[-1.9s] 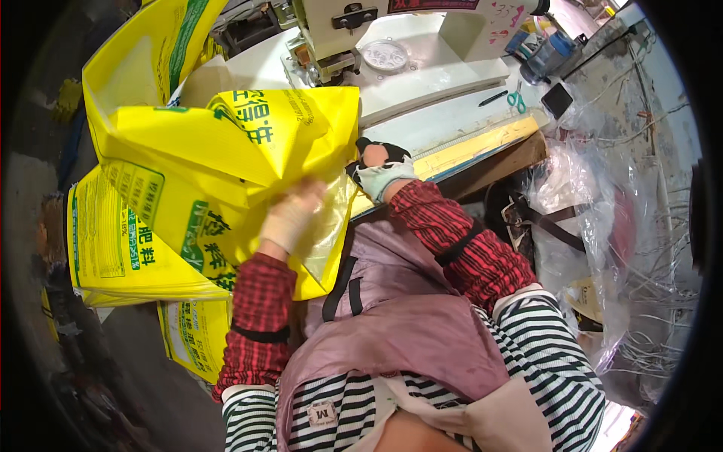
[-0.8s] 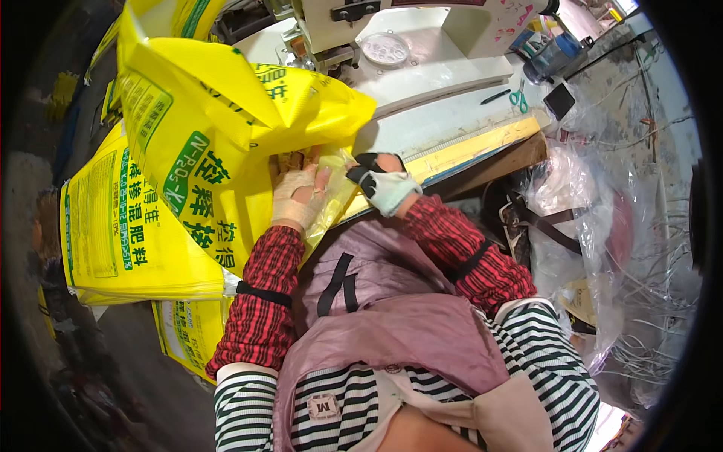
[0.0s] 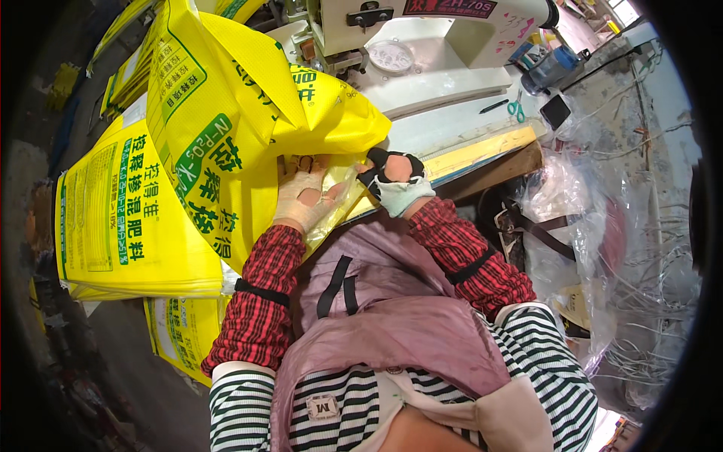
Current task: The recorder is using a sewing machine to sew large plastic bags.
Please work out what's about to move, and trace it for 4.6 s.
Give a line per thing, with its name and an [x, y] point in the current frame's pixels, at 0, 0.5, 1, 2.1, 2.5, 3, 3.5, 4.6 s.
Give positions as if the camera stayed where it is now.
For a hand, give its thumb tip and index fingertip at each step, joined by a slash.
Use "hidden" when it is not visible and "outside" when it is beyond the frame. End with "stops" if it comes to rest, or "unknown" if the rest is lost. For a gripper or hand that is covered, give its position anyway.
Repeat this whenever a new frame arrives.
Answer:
yellow printed plastic bag with clear liner: [249, 130] [245, 137] [247, 130] [261, 125] [253, 125] [173, 162] [181, 147] [102, 253]
left hand: [340, 188]/[322, 151] [335, 208]/[314, 166] [327, 208]/[311, 165] [334, 214]/[313, 175] [326, 210]/[292, 173] [306, 248]/[288, 239] [262, 196]/[254, 160] [142, 249]/[117, 239]
right hand: [359, 170]/[370, 164] [368, 165]/[376, 166] [361, 171]/[369, 163] [379, 161]/[384, 162] [389, 137]/[386, 128] [359, 163]/[336, 143] [373, 189]/[340, 173] [226, 283]/[204, 285]

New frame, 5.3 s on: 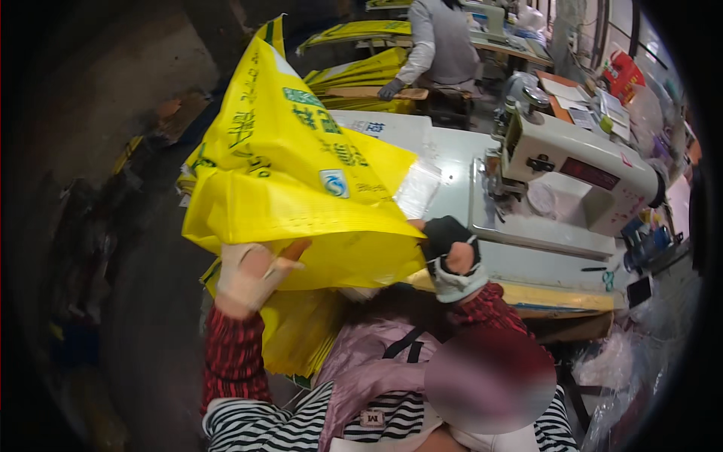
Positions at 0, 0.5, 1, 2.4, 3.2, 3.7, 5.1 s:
yellow printed plastic bag with clear liner: [296, 175] [286, 198] [349, 210] [383, 193] [428, 169] [409, 192] [405, 193]
left hand: [295, 244]/[274, 208] [139, 259]/[162, 223] [447, 146]/[443, 163] [466, 176]/[464, 171] [465, 237]/[447, 198] [455, 321]/[445, 312] [454, 295]/[448, 282]
right hand: [420, 242]/[414, 229] [429, 239]/[425, 220] [436, 328]/[429, 315] [461, 318]/[457, 320] [460, 268]/[461, 267] [463, 258]/[471, 258] [464, 292]/[461, 285]

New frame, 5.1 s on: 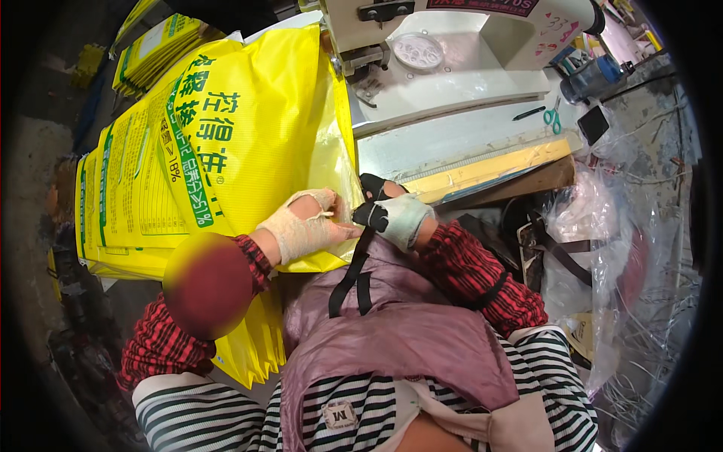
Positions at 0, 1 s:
left hand: [354, 237]/[341, 219] [372, 284]/[371, 272]

